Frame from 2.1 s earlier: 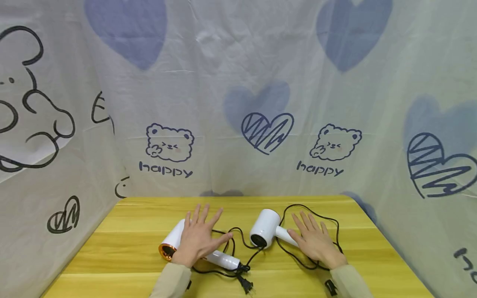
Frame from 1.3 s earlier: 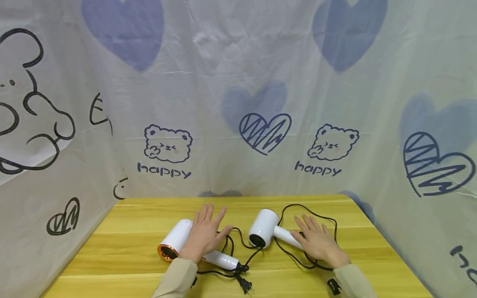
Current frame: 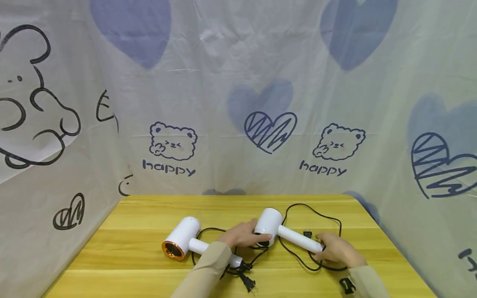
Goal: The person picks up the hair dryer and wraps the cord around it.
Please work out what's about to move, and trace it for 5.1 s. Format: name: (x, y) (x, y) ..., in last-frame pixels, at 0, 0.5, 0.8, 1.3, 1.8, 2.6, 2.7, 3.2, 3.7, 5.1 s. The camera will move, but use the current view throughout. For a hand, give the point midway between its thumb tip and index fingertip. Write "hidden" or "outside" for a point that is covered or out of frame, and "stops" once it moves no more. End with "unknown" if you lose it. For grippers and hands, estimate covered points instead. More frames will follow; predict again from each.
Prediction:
white hair dryer with black cord: (282, 231) (282, 231) (282, 231) (283, 231) (282, 231) (271, 222) (269, 222) (256, 209) (249, 206) (247, 220)
left hand: (261, 224) (264, 223) (265, 221) (265, 222) (266, 224) (256, 208) (255, 207) (241, 199) (235, 200) (237, 210)
right hand: (308, 243) (311, 251) (311, 251) (313, 252) (312, 251) (299, 234) (297, 232) (300, 210) (297, 202) (291, 216)

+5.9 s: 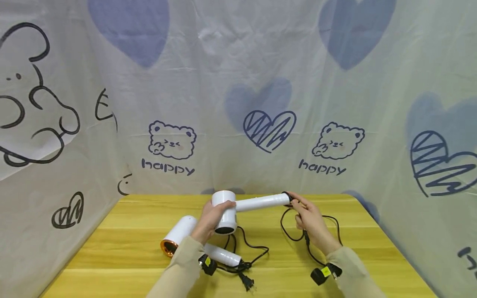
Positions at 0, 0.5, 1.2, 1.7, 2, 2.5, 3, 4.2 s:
left hand: (227, 200) (228, 200) (232, 203) (229, 200) (227, 199) (231, 203) (232, 208) (224, 198)
right hand: (287, 194) (286, 196) (287, 199) (285, 197) (286, 194) (281, 201) (284, 205) (274, 213)

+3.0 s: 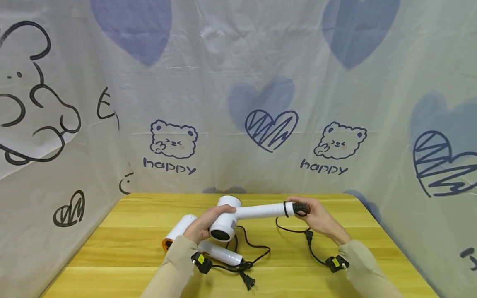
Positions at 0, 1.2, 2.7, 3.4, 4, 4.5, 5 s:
white hair dryer with black cord: (241, 213) (241, 211) (239, 202) (234, 199) (241, 204) (241, 213) (240, 211)
left hand: (234, 207) (225, 198) (221, 196) (225, 197) (232, 202) (231, 206) (227, 201)
right hand: (286, 205) (275, 213) (277, 193) (283, 201) (287, 197) (287, 198) (283, 196)

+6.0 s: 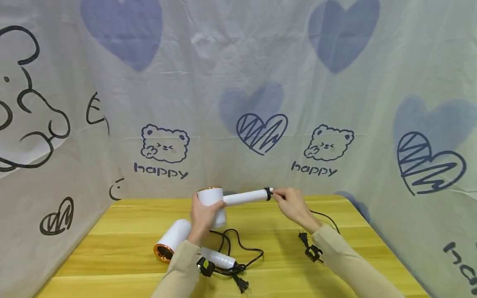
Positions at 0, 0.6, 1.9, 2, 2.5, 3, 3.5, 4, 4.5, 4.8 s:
white hair dryer with black cord: (229, 200) (225, 198) (233, 207) (234, 210) (239, 210) (233, 202) (226, 194) (221, 192) stops
left hand: (213, 194) (211, 193) (224, 204) (225, 203) (225, 201) (219, 196) (210, 191) stops
right hand: (268, 191) (269, 203) (279, 192) (279, 191) (274, 184) (270, 182) (267, 185) (266, 188) (268, 190) (271, 196)

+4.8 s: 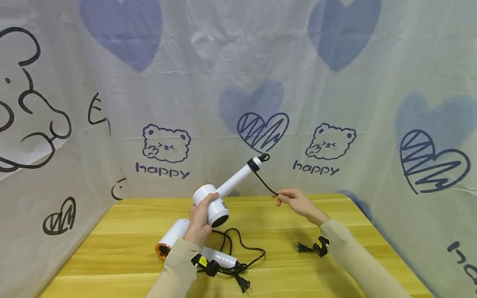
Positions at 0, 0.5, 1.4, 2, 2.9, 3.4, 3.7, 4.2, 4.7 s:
white hair dryer with black cord: (222, 191) (232, 197) (235, 208) (232, 203) (229, 204) (231, 202) (232, 202) (236, 208) (238, 212)
left hand: (212, 193) (223, 197) (225, 201) (218, 196) (216, 201) (220, 202) (223, 201) (228, 206) (229, 207)
right hand: (272, 195) (279, 189) (278, 179) (270, 186) (268, 196) (275, 205) (277, 198) (282, 187) (281, 186)

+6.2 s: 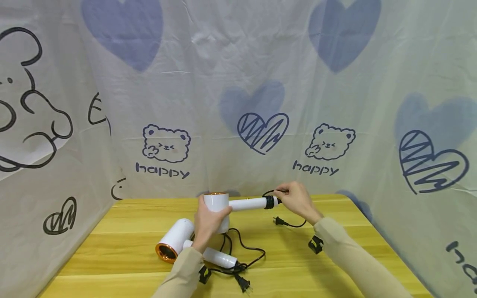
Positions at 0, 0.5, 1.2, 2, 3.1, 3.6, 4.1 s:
white hair dryer with black cord: (234, 205) (228, 199) (227, 199) (233, 202) (239, 212) (233, 201) (226, 196)
left hand: (219, 198) (213, 196) (215, 197) (224, 200) (226, 204) (218, 195) (210, 192)
right hand: (270, 191) (264, 194) (271, 204) (278, 194) (273, 184) (268, 185) (266, 188)

